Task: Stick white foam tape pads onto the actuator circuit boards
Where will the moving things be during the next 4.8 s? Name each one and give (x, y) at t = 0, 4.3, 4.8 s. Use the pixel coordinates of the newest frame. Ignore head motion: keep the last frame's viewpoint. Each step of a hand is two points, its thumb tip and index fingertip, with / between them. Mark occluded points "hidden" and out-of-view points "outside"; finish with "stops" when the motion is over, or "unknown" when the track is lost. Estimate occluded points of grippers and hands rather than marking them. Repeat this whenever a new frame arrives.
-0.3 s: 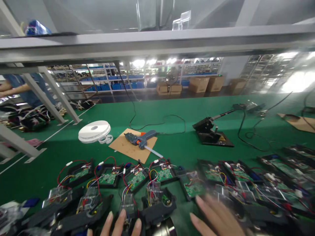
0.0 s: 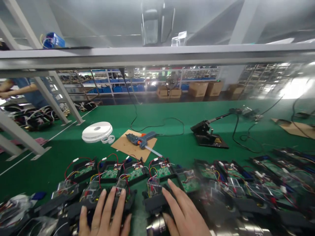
white foam tape roll: hidden outside (4, 230)
left hand: (122, 209)/(122, 190) outside unknown

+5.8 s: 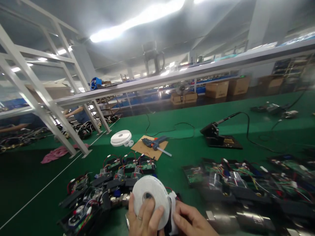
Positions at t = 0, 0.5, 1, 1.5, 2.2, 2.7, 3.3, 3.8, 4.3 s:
valve actuator with wired circuit board: hidden hidden hidden hidden (167, 210) (169, 210) (166, 209) (172, 212) (174, 214)
left hand: (155, 219)/(160, 209) (163, 210)/(148, 187) (165, 207)/(154, 187) (159, 209)/(154, 189) (156, 213)/(156, 192) (156, 210)/(158, 189) (154, 213)/(155, 192) (164, 212)/(166, 193) (165, 213)/(168, 192)
right hand: (172, 214)/(174, 225) (167, 226)/(161, 234) (165, 234)/outside (170, 229)/outside (181, 204)/(174, 203) (180, 206)/(177, 205) (177, 218)/(170, 209) (177, 210)/(171, 206) (178, 211)/(170, 204)

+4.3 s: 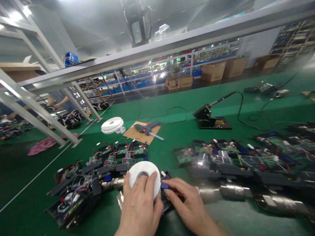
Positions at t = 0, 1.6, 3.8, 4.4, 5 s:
white foam tape roll: (144, 180) (98, 218) stops
valve actuator with wired circuit board: (162, 193) (143, 192) (145, 190) (163, 183) (172, 185)
left hand: (154, 192)/(158, 174) (165, 218)/(169, 204) (147, 212)/(150, 202) (172, 208)/(150, 175) (133, 165)/(122, 155)
right hand: (166, 190)/(160, 185) (163, 180)/(157, 179) (177, 194)/(167, 194) (172, 171)/(168, 171) (162, 157)/(161, 159)

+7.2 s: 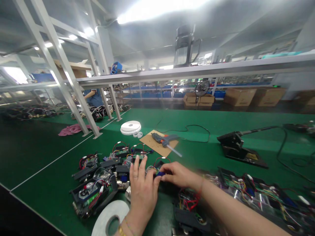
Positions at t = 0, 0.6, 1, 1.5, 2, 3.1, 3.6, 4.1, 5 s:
white foam tape roll: (112, 222) (112, 223) (113, 222) (140, 162) (147, 159) (146, 158) (111, 217) stops
left hand: (154, 174)/(154, 173) (134, 234)/(122, 217) outside/(119, 222) (150, 171)/(149, 159) (154, 166)/(157, 157) (159, 165)/(157, 150) unknown
right hand: (162, 179)/(160, 178) (161, 180)/(160, 181) (161, 177)/(162, 176) (163, 166)/(164, 165) (163, 167)/(163, 166) (165, 161)/(167, 163) (163, 167)/(162, 165) (164, 166)/(162, 166) (168, 179)/(168, 180)

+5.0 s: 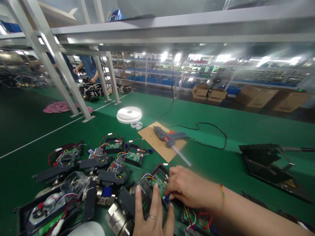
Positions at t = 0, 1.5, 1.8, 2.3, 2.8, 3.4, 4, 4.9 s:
valve actuator with wired circuit board: (143, 195) (142, 193) (146, 191) (149, 199) (160, 201) (153, 215) stops
valve actuator with wired circuit board: (116, 173) (116, 173) (116, 173) (116, 173) (116, 173) (114, 172) (115, 174) (115, 180)
black actuator assembly with green battery: (49, 215) (49, 215) (49, 215) (49, 215) (49, 215) (52, 199) (33, 162) (27, 163)
left hand: (169, 216)/(172, 207) (178, 219)/(169, 203) (156, 227)/(157, 202) (147, 223)/(142, 199) unknown
right hand: (170, 198)/(168, 199) (172, 198)/(175, 196) (175, 191)/(171, 192) (172, 198)/(172, 192) (174, 191)/(177, 192) (124, 186)/(124, 174) (123, 187)/(125, 181) (152, 154)/(150, 151)

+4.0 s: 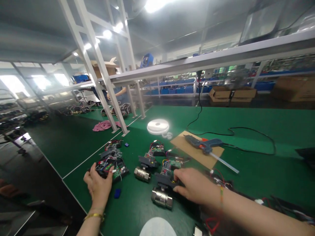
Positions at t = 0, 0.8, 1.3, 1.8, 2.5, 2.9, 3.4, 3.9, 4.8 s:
white foam tape roll: (157, 229) hidden hidden hidden outside (148, 226) (170, 161) stops
valve actuator with wired circuit board: (167, 178) (166, 185) (161, 180) (159, 185) (158, 185) (159, 183) (153, 184) (153, 184) (155, 185)
left hand: (112, 166)/(94, 164) (167, 195)/(159, 172) (160, 187)/(153, 168) unknown
right hand: (177, 190)/(177, 185) (192, 162)/(189, 159) (190, 177)/(188, 177) (182, 189)/(180, 188) (188, 180)/(186, 179) (190, 177)/(188, 178) (191, 172)/(191, 178) (190, 172)/(190, 177) (191, 168)/(193, 178)

